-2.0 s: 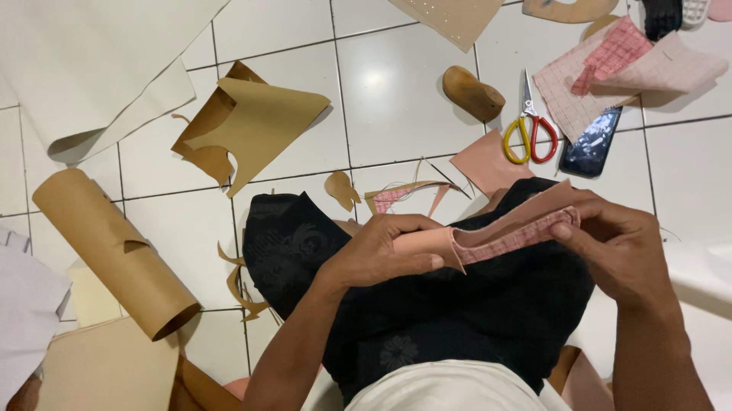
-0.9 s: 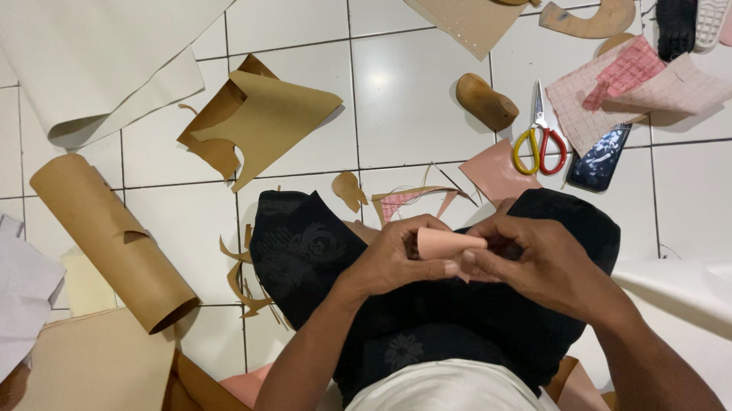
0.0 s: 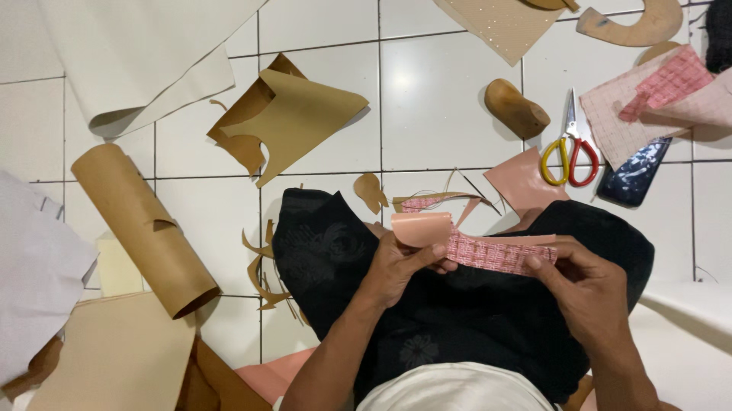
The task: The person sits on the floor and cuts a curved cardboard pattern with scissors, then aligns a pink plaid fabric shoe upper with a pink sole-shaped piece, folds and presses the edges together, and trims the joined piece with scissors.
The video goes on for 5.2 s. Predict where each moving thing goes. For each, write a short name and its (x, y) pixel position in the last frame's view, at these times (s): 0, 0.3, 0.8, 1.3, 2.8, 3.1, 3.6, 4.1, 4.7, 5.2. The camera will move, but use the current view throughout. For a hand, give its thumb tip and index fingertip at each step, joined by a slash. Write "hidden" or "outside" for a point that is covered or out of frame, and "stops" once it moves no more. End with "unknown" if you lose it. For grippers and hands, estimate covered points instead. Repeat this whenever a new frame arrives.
pink plaid fabric shoe upper: (494, 253) (489, 254) (489, 256) (492, 247) (560, 208) (572, 242) (574, 241) (567, 241) (560, 238) (479, 196)
pink half-round leather piece: (421, 229) (417, 226) (408, 234) (453, 275) (584, 276) (577, 305) (575, 302) (568, 303) (573, 305) (514, 279)
left hand: (441, 247)/(446, 237) (434, 242)/(439, 231) (431, 250)/(436, 239) (460, 274)/(458, 247) (561, 269)/(569, 266) (556, 289)/(550, 285) (563, 282)/(555, 261) (553, 276)/(542, 251) (559, 278)/(554, 273) (492, 259)/(494, 238)
right hand: (532, 261)/(529, 255) (534, 259)/(537, 244) (532, 268)/(547, 240) (490, 276)/(494, 260) (621, 294)/(626, 286) (611, 324)/(621, 320) (612, 312)/(617, 308) (603, 317)/(602, 320) (615, 314)/(613, 315) (559, 276)/(549, 263)

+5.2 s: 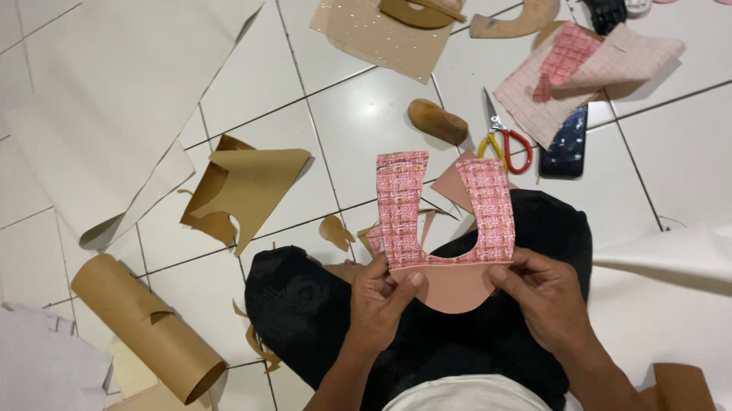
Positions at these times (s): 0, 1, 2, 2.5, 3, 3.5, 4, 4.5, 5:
pink plaid fabric shoe upper: (400, 219) (436, 234) (427, 219) (379, 216) (383, 213) (394, 224) (375, 234) (352, 233) (351, 239)
pink half-round leather piece: (453, 287) (418, 342) (411, 292) (415, 301) (416, 289) (433, 307) (441, 301) (431, 267) (404, 254)
left hand: (419, 276)/(421, 255) (396, 302)/(403, 268) (404, 286)/(409, 262) (380, 285)/(380, 247) (372, 272)/(375, 261) (385, 289)/(394, 268) (401, 288)/(406, 263) (394, 284)/(396, 258) (373, 261)/(384, 253)
right hand: (497, 272)/(488, 260) (438, 295)/(421, 270) (434, 278)/(429, 266) (452, 274)/(442, 265) (467, 273)/(457, 260) (465, 263)/(453, 255) (442, 257)/(428, 264) (449, 266)/(444, 252) (471, 263)/(457, 246)

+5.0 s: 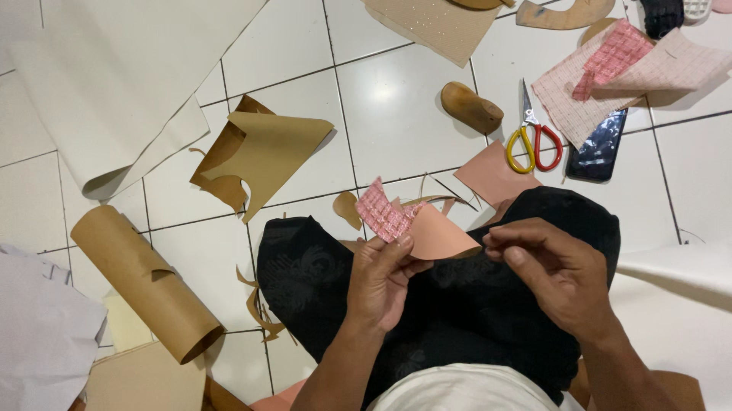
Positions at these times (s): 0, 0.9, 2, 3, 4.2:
pink plaid fabric shoe upper: (384, 215) (364, 244) (363, 242) (346, 218) (382, 219)
pink half-round leather piece: (438, 235) (472, 263) (471, 270) (422, 233) (470, 276)
left hand: (405, 239)/(417, 232) (433, 272)/(434, 250) (432, 274)/(437, 250) (382, 242)/(394, 226) (441, 275)/(446, 241)
right hand: (509, 251)/(495, 233) (514, 246)/(473, 257) (502, 259)/(472, 261) (601, 293)/(587, 286) (505, 269)/(486, 252)

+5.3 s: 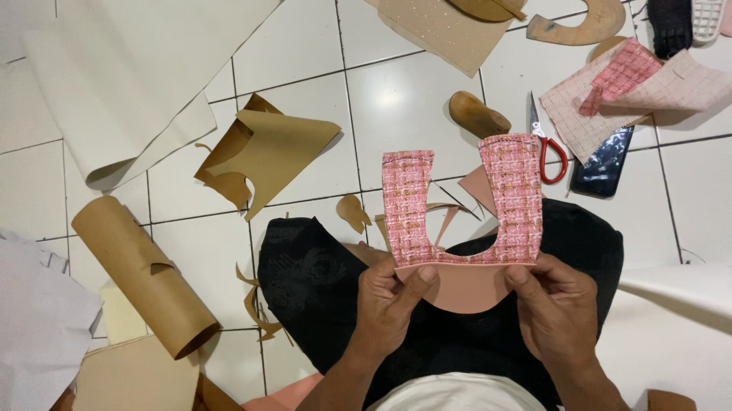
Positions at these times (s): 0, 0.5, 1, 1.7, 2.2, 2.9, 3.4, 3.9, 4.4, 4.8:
pink plaid fabric shoe upper: (407, 215) (410, 207) (414, 209) (411, 213) (406, 202) (372, 166) (374, 179) (418, 207) (418, 232) (414, 244)
pink half-round leather piece: (468, 288) (465, 286) (464, 284) (457, 284) (450, 265) (425, 228) stops
left hand: (429, 270)/(441, 257) (421, 265)/(432, 257) (416, 262)/(426, 253) (412, 266)/(413, 251) (401, 246)/(404, 233) (369, 175)/(382, 166) (369, 184)/(383, 177) (417, 238)/(423, 233) (424, 248)/(427, 250) (433, 259)/(438, 262)
right hand: (516, 270)/(508, 254) (517, 267)/(509, 253) (517, 268)/(507, 254) (508, 273)/(501, 260) (493, 251)/(487, 243) (461, 207)/(460, 195) (439, 245)/(442, 216) (428, 246)/(429, 228) (432, 259)/(432, 244) (445, 265)/(445, 254)

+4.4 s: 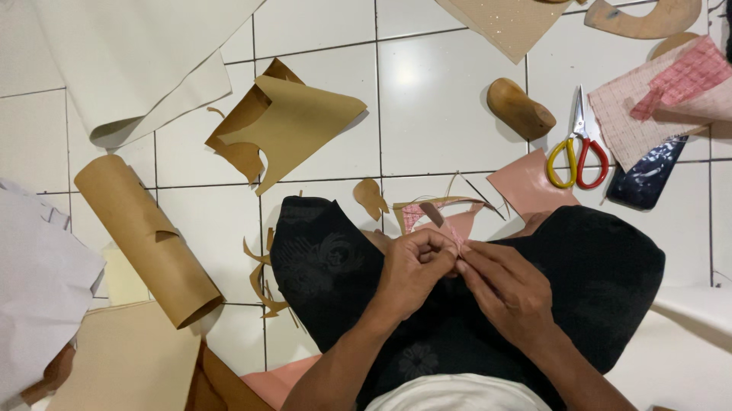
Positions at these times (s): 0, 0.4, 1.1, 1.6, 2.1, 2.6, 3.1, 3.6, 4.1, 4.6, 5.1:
pink plaid fabric shoe upper: (450, 233) (442, 243) (436, 259) (445, 269) (442, 268) (446, 260) (450, 259) (459, 263) (453, 269) (462, 265) (461, 274)
left hand: (454, 250)/(457, 252) (460, 262)/(465, 265) (456, 301)/(453, 299) (460, 318)/(456, 314) (466, 310)/(469, 310) (470, 305)/(474, 303) (470, 300)/(473, 299) (479, 315)/(473, 310) (481, 327)/(474, 324) (480, 317)/(473, 313) (489, 336)/(480, 333)
right hand: (464, 264)/(466, 249) (474, 271)/(475, 259) (469, 302)/(464, 297) (472, 325)/(464, 316) (478, 318)/(474, 306) (480, 315)/(481, 300) (481, 316)/(482, 297) (488, 314)/(482, 306) (492, 328)/(482, 322) (491, 323)/(483, 316) (491, 336)/(493, 335)

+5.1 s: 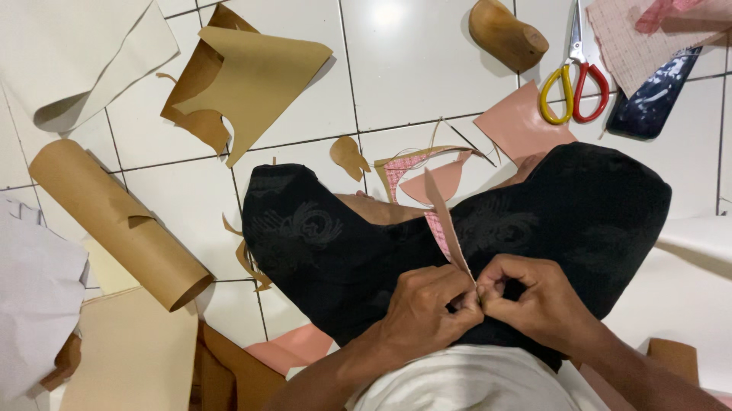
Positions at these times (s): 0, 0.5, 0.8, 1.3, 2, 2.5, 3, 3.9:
pink plaid fabric shoe upper: (446, 232) (474, 213) (460, 224) (486, 220) (483, 223) (485, 225) stops
left hand: (477, 297)/(467, 294) (475, 274)/(475, 270) (477, 281)/(470, 273) (468, 275)/(473, 267) (479, 275)/(479, 267) (478, 275)/(476, 269) (479, 279)/(472, 274) (478, 286)/(469, 282)
right hand: (482, 293)/(484, 291) (488, 277)/(493, 272) (484, 280)/(490, 273) (478, 282)/(486, 275) (484, 275)/(498, 271) (480, 282)/(494, 276) (478, 282)/(494, 276) (486, 288)/(495, 279)

